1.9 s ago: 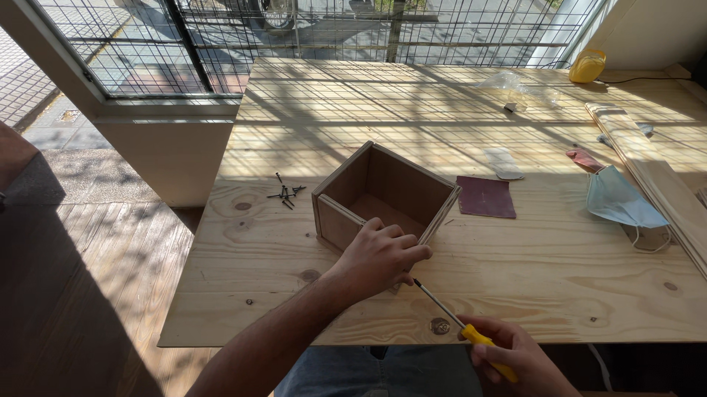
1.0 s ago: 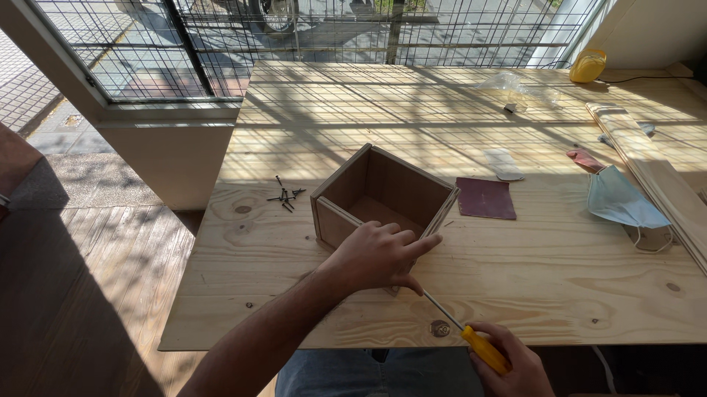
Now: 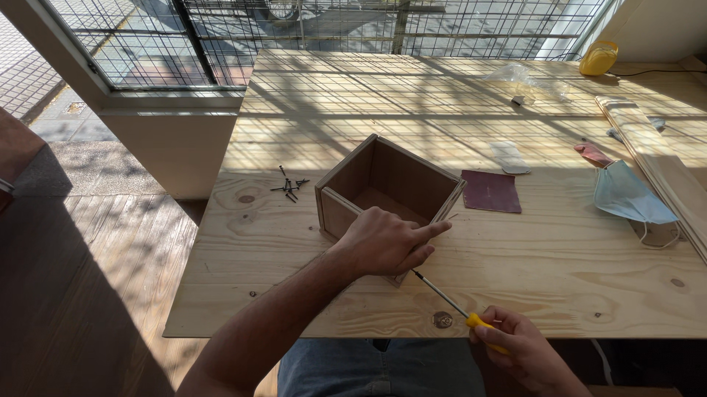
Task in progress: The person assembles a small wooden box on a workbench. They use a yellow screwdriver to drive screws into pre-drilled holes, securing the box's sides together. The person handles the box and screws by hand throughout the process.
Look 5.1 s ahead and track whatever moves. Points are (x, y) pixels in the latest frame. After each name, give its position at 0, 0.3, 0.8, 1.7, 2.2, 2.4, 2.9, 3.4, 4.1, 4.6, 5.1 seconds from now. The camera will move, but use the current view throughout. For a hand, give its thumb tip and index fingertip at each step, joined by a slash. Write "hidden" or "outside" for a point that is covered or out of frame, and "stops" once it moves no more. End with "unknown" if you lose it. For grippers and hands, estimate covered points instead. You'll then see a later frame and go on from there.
right hand: (476, 328)/(482, 329) (474, 339)/(476, 314) (470, 340)/(478, 323) (474, 322)/(473, 332) (471, 323)/(472, 329) (465, 335)/(474, 320) (471, 326)/(469, 326) (469, 324)/(468, 327) (464, 333)/(472, 316) (464, 331)/(460, 320) (463, 328)/(458, 319)

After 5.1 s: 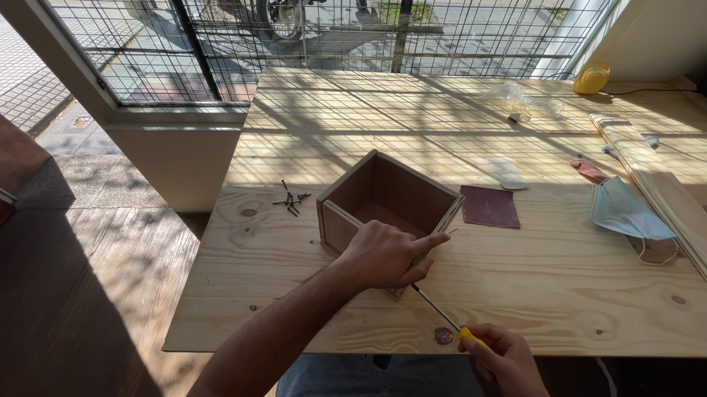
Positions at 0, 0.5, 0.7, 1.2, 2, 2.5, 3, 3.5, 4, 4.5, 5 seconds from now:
right hand: (467, 341)/(462, 333) (468, 344)/(473, 325) (474, 339)/(468, 342) (471, 335)/(464, 336) (473, 333)/(473, 342) (474, 328)/(474, 338) (466, 340)/(463, 343) (464, 345)/(469, 329) (464, 350)/(470, 324) (461, 350)/(467, 326) (465, 339)/(461, 339)

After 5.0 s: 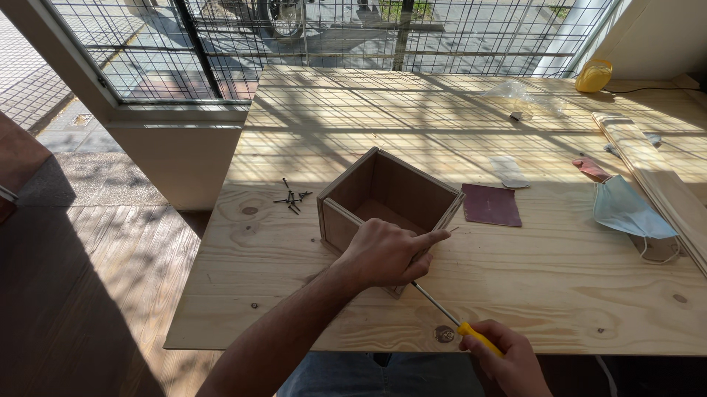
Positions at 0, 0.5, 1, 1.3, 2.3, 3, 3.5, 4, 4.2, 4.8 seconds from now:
yellow-handled screwdriver: (464, 328) (464, 329) (464, 328) (463, 328) (460, 336) (498, 285) (492, 281) stops
black screw: hidden hidden hidden hidden hidden hidden hidden (305, 234) (365, 305) (402, 300)
left hand: (427, 253)/(448, 231) (427, 253)/(448, 230) (428, 253)/(448, 231) (428, 253)/(448, 231) (429, 254)/(449, 230) (307, 193)/(299, 201) (293, 216)/(291, 214) (300, 239)/(301, 212) (362, 295)/(362, 292) (382, 286)/(376, 270)
right hand: (467, 338)/(463, 338) (466, 334)/(465, 340) (463, 339)/(469, 321) (462, 338)/(461, 329) (463, 328)/(458, 358) (499, 297)/(506, 284) (489, 294)/(502, 278) (508, 298)/(517, 294) (408, 340)/(418, 323) (411, 306)/(411, 300)

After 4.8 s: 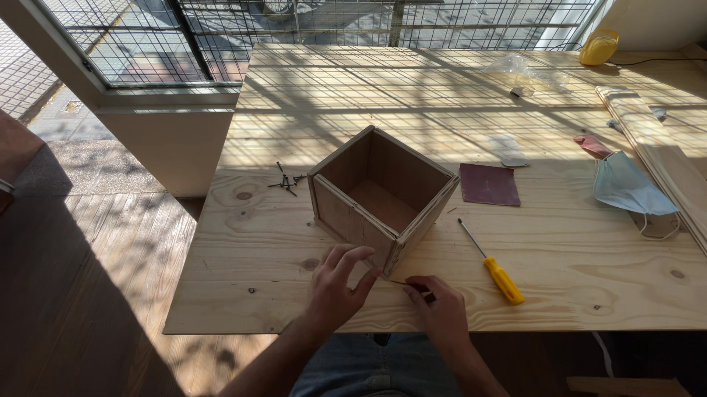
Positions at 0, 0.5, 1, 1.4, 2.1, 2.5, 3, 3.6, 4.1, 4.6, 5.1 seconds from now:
small wooden box: (381, 201) (380, 201) (380, 201) (380, 201) (380, 201) (379, 201) (379, 199) (382, 198) (424, 183) (401, 193) (394, 193)
black screw: (399, 282) (397, 277) (398, 276) (396, 273) (393, 274) (393, 275) (393, 273) (400, 270) (464, 230) (441, 202) (433, 201)
left hand: (378, 269)/(372, 253) (402, 265)/(401, 216) (397, 254)/(412, 226) (397, 254)/(412, 227) (396, 254)/(412, 228) (400, 262)/(411, 227) (403, 262)/(411, 224) (408, 262)/(392, 231) (420, 207)/(388, 205) (377, 208)/(369, 210) (366, 213)/(336, 195)
right hand: (408, 289)/(407, 283) (404, 285)/(404, 279) (404, 284)/(405, 280) (401, 283)/(401, 280) (401, 275)/(395, 279) (398, 277)/(395, 279) (393, 280)/(399, 279) (403, 276)/(403, 275) (444, 240)/(478, 204) (430, 220)/(448, 181) (496, 286)/(505, 280)

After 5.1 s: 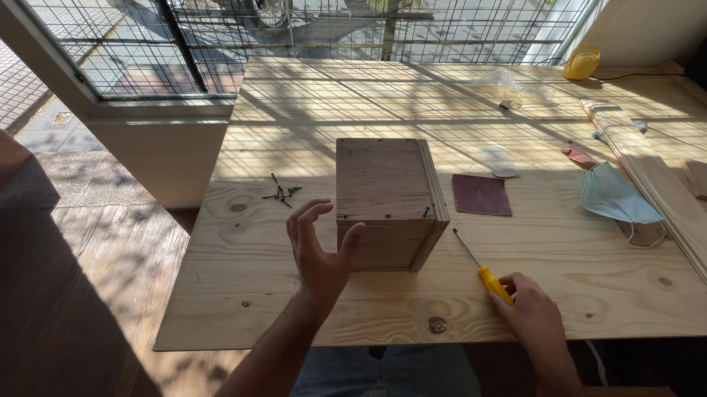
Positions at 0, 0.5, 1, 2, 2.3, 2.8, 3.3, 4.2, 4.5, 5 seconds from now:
yellow-handled screwdriver: (485, 273) (543, 176) (470, 157) (465, 154) (463, 159) (464, 160) (465, 161) (460, 158) (452, 160) (455, 164)
left hand: (361, 223)/(331, 207) (426, 215)/(428, 208) (428, 215)/(426, 210) (443, 203)/(446, 199) (438, 204)/(443, 206) (435, 208)/(438, 212) (437, 211)/(437, 209) stops
right hand: (489, 295)/(498, 288) (619, 152)/(610, 143) (494, 116)/(496, 104) (448, 121)/(487, 78) (453, 140)/(472, 84) (474, 127)/(459, 75) (450, 118)/(467, 83) (442, 125)/(476, 84) (447, 133)/(463, 85) (453, 141)/(453, 75)

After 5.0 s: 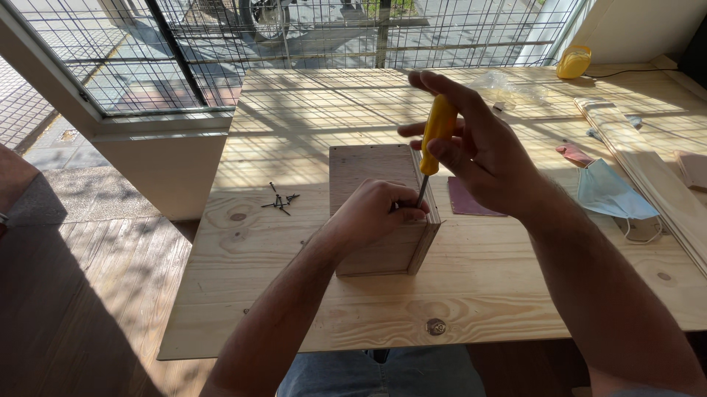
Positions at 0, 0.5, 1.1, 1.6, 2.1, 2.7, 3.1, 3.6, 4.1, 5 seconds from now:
yellow-handled screwdriver: (429, 164) (434, 165) (424, 174) (428, 179) (430, 177) (434, 176) (433, 175) (428, 176) (435, 174) (426, 174)
right hand: (431, 143)/(427, 81) (414, 137)/(442, 92) (424, 155)/(407, 109) (413, 159)/(418, 123) (418, 150)/(426, 120) (421, 164)/(437, 101) (410, 146)/(430, 117) (438, 156)/(408, 118) (420, 142)/(435, 107) (441, 148)/(424, 99)

